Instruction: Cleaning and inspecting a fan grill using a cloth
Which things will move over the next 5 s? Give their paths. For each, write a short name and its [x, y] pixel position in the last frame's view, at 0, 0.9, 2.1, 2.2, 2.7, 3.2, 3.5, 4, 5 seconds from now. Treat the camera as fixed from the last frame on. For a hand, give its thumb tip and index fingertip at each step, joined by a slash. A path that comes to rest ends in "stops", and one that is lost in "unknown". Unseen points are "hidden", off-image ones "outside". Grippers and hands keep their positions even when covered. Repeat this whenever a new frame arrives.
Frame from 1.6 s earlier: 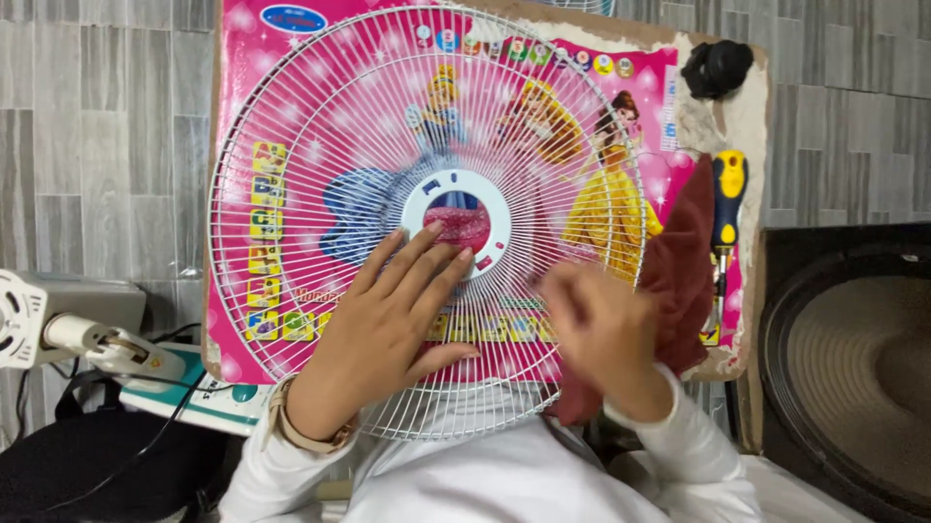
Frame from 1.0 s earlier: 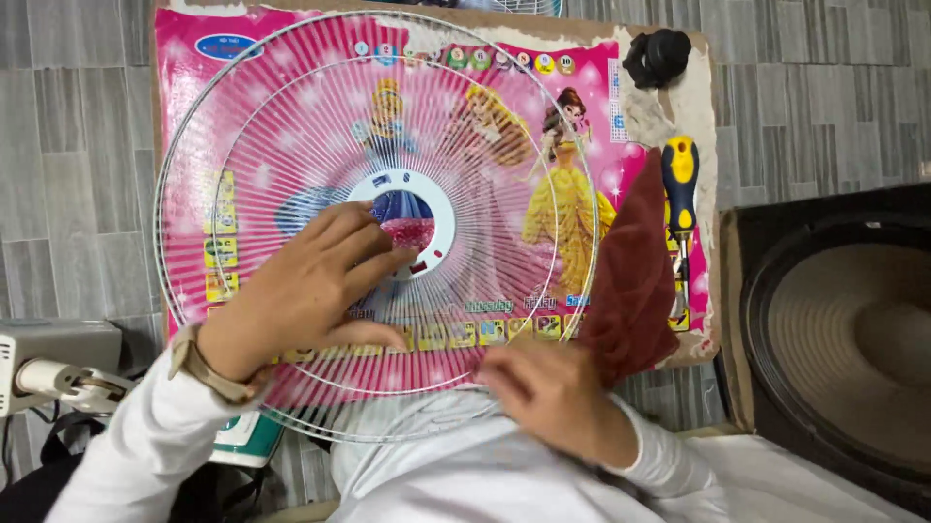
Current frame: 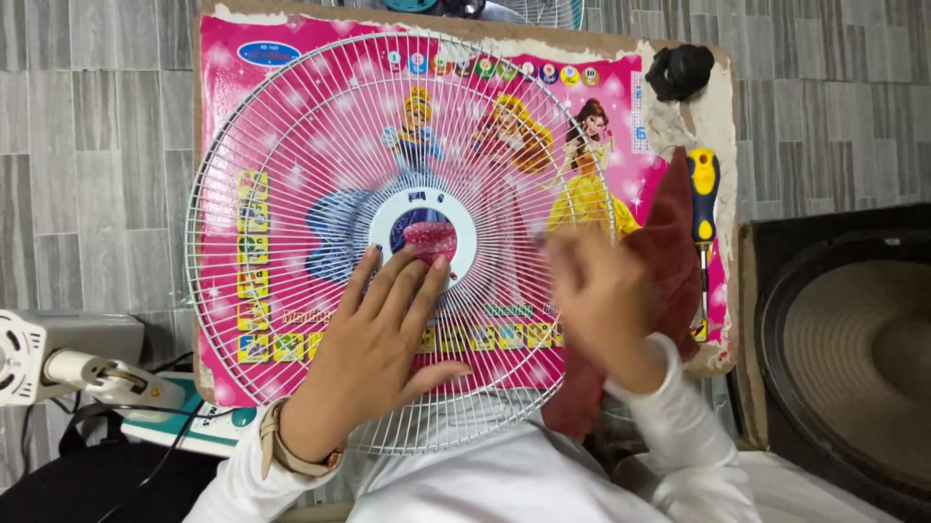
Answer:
white wire fan grill: [413, 240] [417, 165] [415, 162] [418, 164] [417, 163] [422, 168] [420, 165] [422, 166] [419, 173]
maroon cloth: [662, 283] [646, 287] [649, 280] [650, 282] [665, 283] [648, 287] [642, 294] [650, 290] [673, 289]
left hand: [479, 367]/[440, 252] [510, 366]/[474, 278] [515, 378]/[470, 274] [515, 376]/[472, 275] [513, 370]/[472, 273] [511, 379]/[474, 277] [509, 365]/[474, 277] [511, 380]/[476, 279] [476, 383]/[464, 291]
right hand: [553, 250]/[552, 244] [493, 352]/[498, 343] [499, 360]/[499, 353] [523, 351]/[519, 346] [541, 344]/[537, 334] [509, 328]/[508, 324] [474, 355]/[474, 347] [520, 329]/[520, 321] [578, 321]/[584, 308]

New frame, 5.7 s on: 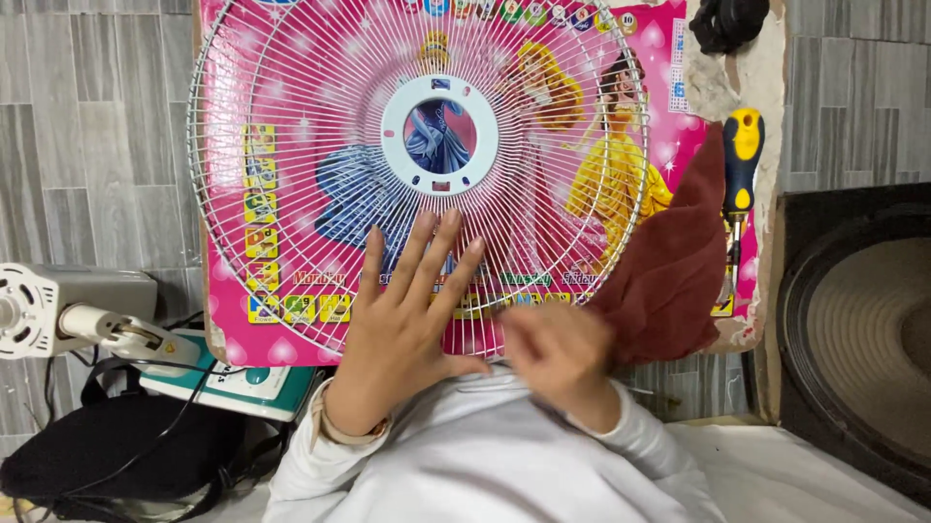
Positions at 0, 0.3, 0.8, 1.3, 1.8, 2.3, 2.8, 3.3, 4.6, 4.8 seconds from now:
white wire fan grill: [432, 137] [431, 137] [430, 137] [428, 173] [425, 141] [435, 144] [426, 147] [408, 163] [407, 157] [405, 153]
maroon cloth: [666, 269] [658, 271] [663, 268] [658, 312] [645, 285] [653, 296] [656, 299] [657, 304] [659, 284] [670, 274]
left hand: [508, 368]/[481, 237] [492, 366]/[477, 241] [489, 374]/[477, 241] [475, 388]/[471, 264] outside [355, 501]/[337, 319] [438, 395]/[472, 373] [465, 313]/[462, 256] [468, 270]/[454, 202] [470, 267]/[452, 198]
right hand: [516, 320]/[507, 314] [467, 341]/[472, 337] [517, 297]/[515, 295] [485, 358]/[488, 346] [473, 337]/[482, 326] [479, 346]/[485, 334] [474, 355]/[484, 335] [474, 353]/[478, 349] [503, 336]/[505, 335] [540, 316]/[545, 303]

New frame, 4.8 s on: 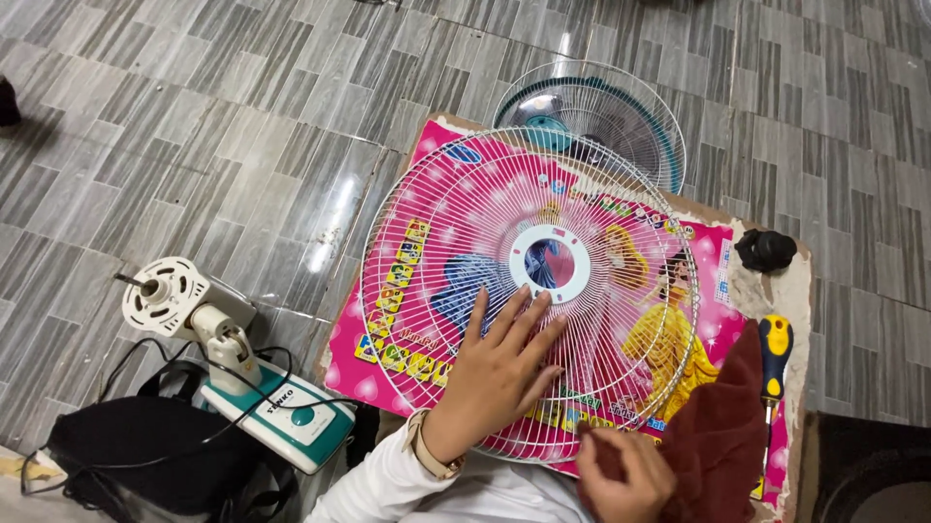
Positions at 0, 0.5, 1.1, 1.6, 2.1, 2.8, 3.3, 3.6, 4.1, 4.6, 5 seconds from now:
maroon cloth: [713, 433] [703, 435] [700, 442] [694, 430] [701, 453] [730, 449] [716, 456] [718, 448] [715, 453] [725, 443] [731, 447]
left hand: [562, 366]/[565, 312] [558, 368]/[562, 315] [528, 372]/[559, 323] [530, 361]/[563, 335] [541, 367]/[568, 342] [539, 374]/[569, 342] [540, 374]/[570, 340] [538, 374]/[567, 344] [521, 386]/[546, 360] [591, 478]/[591, 358] [587, 481]/[591, 360]
right hand: [589, 443]/[598, 431] [546, 459]/[553, 453] [523, 463]/[528, 460] [540, 413]/[548, 399] [538, 483]/[541, 475] [611, 438]/[610, 438] [544, 456]/[546, 452] [536, 452]/[537, 442] [569, 492]/[565, 473] [619, 423]/[619, 406] [639, 407]/[643, 393]

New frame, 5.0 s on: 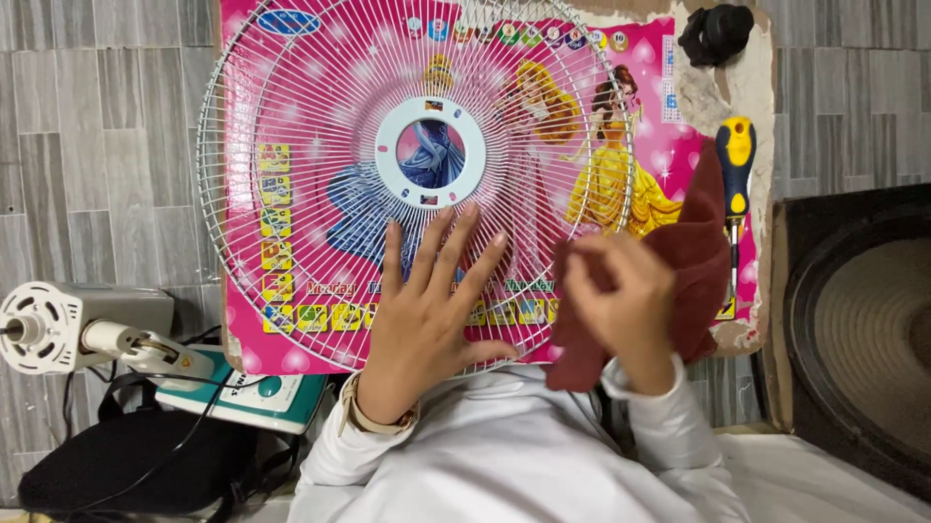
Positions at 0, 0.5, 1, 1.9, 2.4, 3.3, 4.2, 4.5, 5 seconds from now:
white wire fan grill: [425, 154] [420, 152] [423, 150] [421, 151] [419, 147] [409, 142] stops
maroon cloth: [676, 276] [645, 292] [671, 279] [676, 278] [670, 270] [653, 274] [618, 286] [613, 288] [625, 313]
left hand: [531, 355]/[504, 232] [532, 352]/[500, 229] [535, 352]/[500, 228] [534, 335]/[472, 218] [529, 346]/[470, 216] [522, 338]/[460, 208] [604, 177]/[641, 200] [614, 164]/[644, 181] [646, 212]/[657, 219]
right hand: [576, 260]/[576, 245] [671, 300]/[659, 295] [543, 302]/[554, 275] [526, 313]/[519, 300] [536, 290]/[526, 271] [524, 308]/[521, 294] [546, 352]/[553, 339] [486, 346]/[501, 337] [475, 342]/[496, 333]

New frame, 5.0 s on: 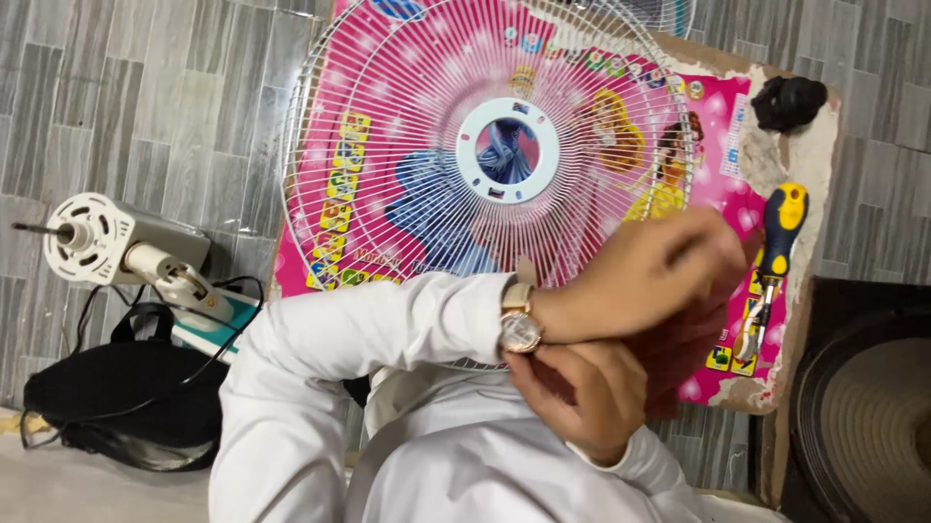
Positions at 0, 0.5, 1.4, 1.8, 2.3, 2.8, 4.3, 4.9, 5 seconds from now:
maroon cloth: [672, 349] [664, 342] [677, 344] [694, 342] [722, 347] [710, 343] [661, 339] [682, 342] [684, 336]
left hand: [714, 257]/[721, 266] [578, 292]/[584, 242] [565, 357]/[585, 254] [538, 376]/[587, 255] [538, 378]/[589, 257] [537, 372]/[588, 251] [537, 379]/[581, 248] [528, 370]/[588, 257] [534, 382]/[592, 258]
right hand: [516, 349]/[542, 343] [707, 318]/[711, 288] [562, 367]/[569, 342] [578, 361]/[585, 342] [616, 319]/[631, 299] [560, 348]/[570, 329] [635, 315]/[645, 295] [541, 370]/[547, 345] [582, 354]/[588, 333]

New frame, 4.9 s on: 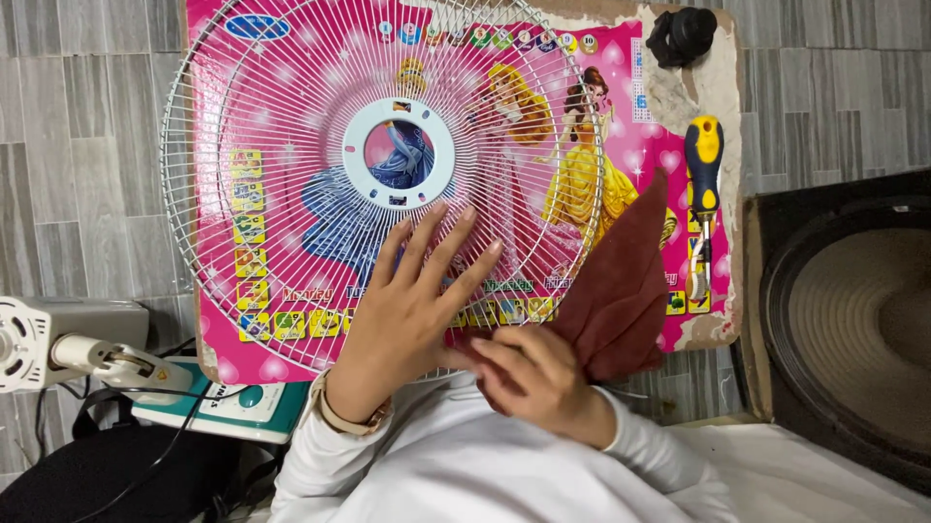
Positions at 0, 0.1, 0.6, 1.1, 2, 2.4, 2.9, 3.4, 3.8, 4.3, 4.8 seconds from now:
white wire fan grill: [393, 155] [390, 153] [394, 156] [384, 167] [383, 168] [380, 168] [379, 168] [379, 167] [378, 166] [412, 166] [409, 169]
maroon cloth: [614, 298] [616, 290] [641, 292] [642, 298] [650, 291] [638, 294] [637, 284] [627, 281] [618, 282] [625, 294] [607, 309]
left hand: [474, 362]/[498, 238] [482, 373]/[502, 238] [484, 370]/[502, 239] [458, 390]/[459, 261] [509, 361]/[455, 234] [506, 358]/[452, 234] [506, 360]/[453, 233] [500, 351]/[447, 231] [499, 349]/[451, 233] [463, 371]/[442, 279] [516, 357]/[453, 236]
right hand: [488, 358]/[484, 333] [525, 331]/[524, 311] [539, 328]/[533, 313] [565, 299]/[575, 269] [549, 293]/[556, 283] [520, 307]/[521, 302] [528, 285]/[528, 275] [486, 313]/[487, 310] [475, 327]/[479, 320] [502, 326]/[502, 316] [572, 268]/[573, 261]

